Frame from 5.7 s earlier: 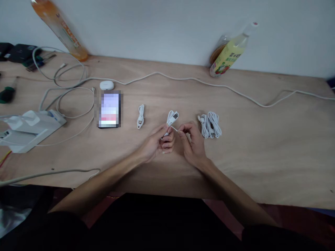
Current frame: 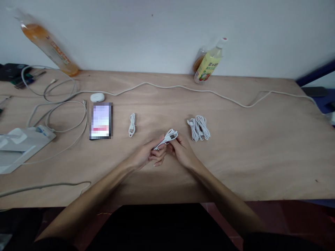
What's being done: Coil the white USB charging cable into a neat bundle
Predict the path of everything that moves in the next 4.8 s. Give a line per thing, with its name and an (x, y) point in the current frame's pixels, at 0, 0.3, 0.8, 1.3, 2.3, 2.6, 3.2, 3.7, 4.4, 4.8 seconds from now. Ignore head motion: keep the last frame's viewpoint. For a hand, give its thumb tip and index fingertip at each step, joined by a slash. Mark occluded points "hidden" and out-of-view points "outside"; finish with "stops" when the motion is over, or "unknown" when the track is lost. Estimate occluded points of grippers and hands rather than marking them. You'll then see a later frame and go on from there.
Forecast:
right hand: (163, 134)/(168, 143) (164, 136)/(170, 146) (161, 139)/(167, 147) (163, 146)/(168, 149) (163, 146)/(164, 148) (162, 141)/(163, 139) (161, 137)/(167, 145) (160, 141)/(163, 149) stops

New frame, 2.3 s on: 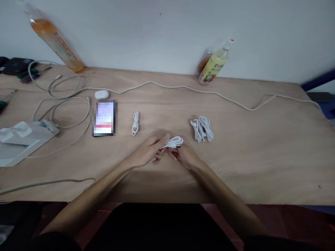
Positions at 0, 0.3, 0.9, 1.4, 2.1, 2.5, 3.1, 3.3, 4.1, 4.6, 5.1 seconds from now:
white USB charging cable: (172, 143) (170, 141) (168, 139) (169, 139) (169, 140) (169, 139) (171, 137) (171, 137) (166, 131) (171, 134) (172, 137)
left hand: (176, 135)/(164, 151) (174, 133)/(160, 150) (170, 130)/(159, 149) (174, 132)/(162, 147) (174, 133)/(163, 147) (172, 129)/(163, 147) (176, 136)/(166, 146) (176, 136)/(167, 144) (167, 127)/(162, 143) (174, 133)/(167, 143) (177, 137)/(169, 149)
right hand: (166, 145)/(167, 147) (166, 141)/(166, 138) (165, 136)/(170, 144) (164, 140)/(166, 148) (163, 139)/(166, 148) (164, 137)/(168, 148) (168, 135)/(170, 143) (172, 131)/(170, 143) (169, 133)/(170, 143) (166, 135)/(170, 143) (167, 134)/(172, 145)

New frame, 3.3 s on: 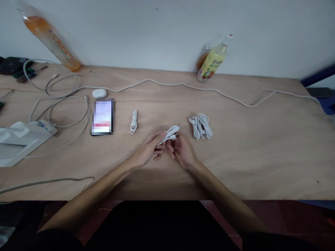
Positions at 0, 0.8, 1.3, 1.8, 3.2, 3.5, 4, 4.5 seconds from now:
white USB charging cable: (169, 135) (164, 129) (169, 132) (170, 135) (163, 133) stops
left hand: (174, 134)/(166, 142) (165, 125)/(161, 141) (172, 130)/(165, 141) (175, 135)/(167, 147) (167, 132)/(164, 140) (165, 132)/(162, 140) (165, 134)/(162, 138) (167, 132)/(165, 135)
right hand: (170, 129)/(168, 141) (167, 130)/(168, 141) (165, 133)/(169, 141) (165, 132)/(171, 143) (163, 135)/(166, 145) (164, 135)/(167, 145) (163, 134)/(165, 145) (162, 130)/(165, 142)

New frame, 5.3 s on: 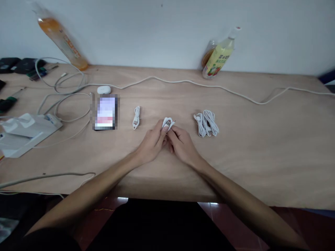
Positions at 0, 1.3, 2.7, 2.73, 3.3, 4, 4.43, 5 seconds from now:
white USB charging cable: (167, 126) (166, 132) (170, 136) (171, 137) (175, 132) (171, 124) (171, 123) (167, 127)
left hand: (171, 126)/(169, 132) (173, 123)/(172, 121) (166, 132)/(177, 127) (167, 132)/(177, 127) (173, 135)/(174, 129) (169, 128)/(166, 128) (169, 124)/(164, 131) (171, 122)/(168, 117)
right hand: (163, 126)/(166, 141) (171, 131)/(169, 139) (166, 129)/(173, 136) (167, 130)/(174, 137) (168, 129)/(173, 136) (166, 127)/(173, 138) (167, 126)/(169, 138) (166, 127)/(169, 139)

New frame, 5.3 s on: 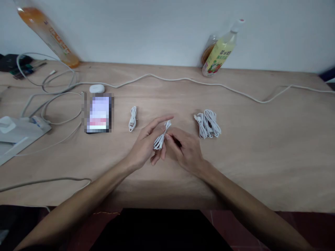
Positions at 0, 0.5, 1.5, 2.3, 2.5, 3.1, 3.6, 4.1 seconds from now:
white USB charging cable: (162, 136) (163, 138) (158, 136) (168, 127) stops
left hand: (169, 124)/(174, 117) (169, 124)/(177, 119) (167, 125)/(178, 120) (164, 125)/(170, 127) (172, 130)/(174, 130) (175, 130)/(174, 128) (176, 132)/(172, 125) (176, 131)/(171, 123)
right hand: (166, 135)/(165, 145) (167, 134)/(167, 143) (167, 133)/(163, 130) (170, 124)/(170, 128) (171, 124)/(171, 130) (172, 123)/(171, 133) (175, 120)/(173, 130) (176, 122)/(170, 131)

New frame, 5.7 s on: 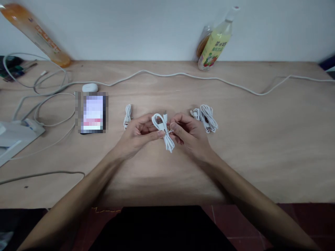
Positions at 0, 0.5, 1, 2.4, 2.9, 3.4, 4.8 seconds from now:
white USB charging cable: (164, 130) (164, 128) (163, 125) (164, 130) (172, 124) (165, 127) (167, 129)
left hand: (172, 138)/(168, 128) (172, 134)/(168, 124) (170, 130)/(166, 123) (165, 127)/(168, 116) (166, 132)/(171, 121) (169, 126)/(167, 122) (163, 131)/(171, 124)
right hand: (168, 121)/(171, 131) (166, 119)/(170, 130) (164, 123)/(169, 129) (167, 130)/(162, 135) (168, 120)/(174, 128) (167, 123)/(172, 131) (165, 122)/(172, 131)

